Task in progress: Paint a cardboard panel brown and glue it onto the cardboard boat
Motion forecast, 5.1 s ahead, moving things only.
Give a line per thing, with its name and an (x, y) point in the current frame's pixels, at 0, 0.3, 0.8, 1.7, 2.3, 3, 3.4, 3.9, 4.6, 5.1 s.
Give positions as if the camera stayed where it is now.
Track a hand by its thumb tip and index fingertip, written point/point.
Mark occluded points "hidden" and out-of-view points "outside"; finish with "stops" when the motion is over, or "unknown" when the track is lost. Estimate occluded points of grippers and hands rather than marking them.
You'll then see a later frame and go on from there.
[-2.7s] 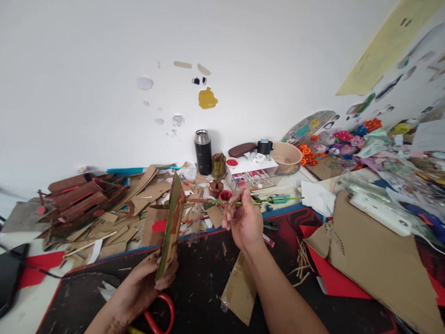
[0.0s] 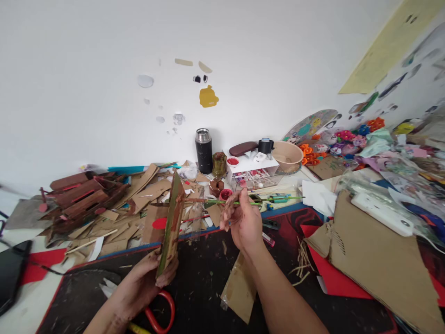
green-handled paintbrush: (220, 202) (220, 205) (222, 200) (222, 204) (222, 201) (221, 201) (222, 200) (218, 207) (218, 208) (215, 213)
right hand: (245, 187)/(229, 201) (244, 187)/(228, 204) (247, 186)/(231, 201) (245, 187)/(230, 203) (246, 186)/(230, 201) (245, 188)/(229, 202) (246, 188)/(229, 202) (242, 189)/(226, 207) (240, 189)/(226, 208) (234, 192)/(223, 211)

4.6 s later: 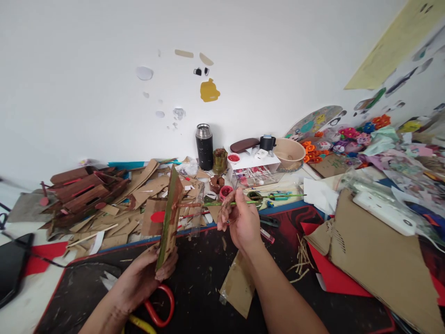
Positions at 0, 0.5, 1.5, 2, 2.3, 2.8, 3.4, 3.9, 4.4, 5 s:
right hand: (240, 186)/(226, 205) (234, 188)/(223, 207) (237, 186)/(223, 206) (243, 185)/(228, 199) (239, 186)/(225, 207) (245, 185)/(229, 199) (243, 186)/(226, 203) (235, 188)/(223, 209) (232, 189)/(221, 209) (240, 187)/(223, 203)

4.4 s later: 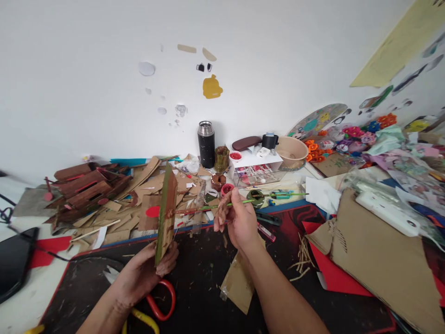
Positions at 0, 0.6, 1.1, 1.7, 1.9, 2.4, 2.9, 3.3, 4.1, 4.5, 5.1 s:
green-handled paintbrush: (215, 207) (217, 201) (221, 196) (221, 194) (222, 193) (221, 196) (219, 201) (218, 204) (214, 208) (214, 211) (213, 207)
right hand: (234, 186)/(223, 206) (242, 185)/(224, 201) (246, 184)/(227, 197) (247, 183)/(230, 196) (249, 183)/(231, 195) (249, 183)/(230, 197) (245, 184)/(227, 202) (241, 185)/(224, 203) (233, 187)/(220, 206) (229, 189)/(220, 209) (235, 187)/(218, 207)

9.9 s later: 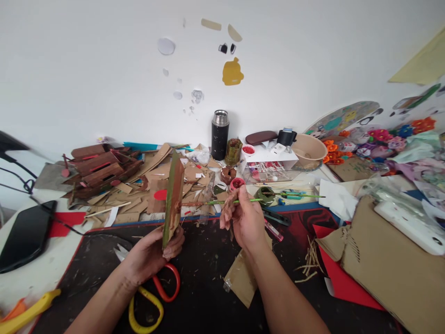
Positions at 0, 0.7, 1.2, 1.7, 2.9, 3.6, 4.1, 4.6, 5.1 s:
green-handled paintbrush: (221, 202) (218, 207) (219, 204) (215, 213) (213, 215) (214, 213) (216, 205) (213, 214) (217, 204)
right hand: (242, 184)/(229, 203) (237, 186)/(225, 207) (239, 185)/(228, 206) (230, 189)/(219, 211) (228, 190)/(218, 212) (230, 189)/(219, 212) (237, 187)/(223, 205) (230, 190)/(219, 212) (239, 187)/(223, 205)

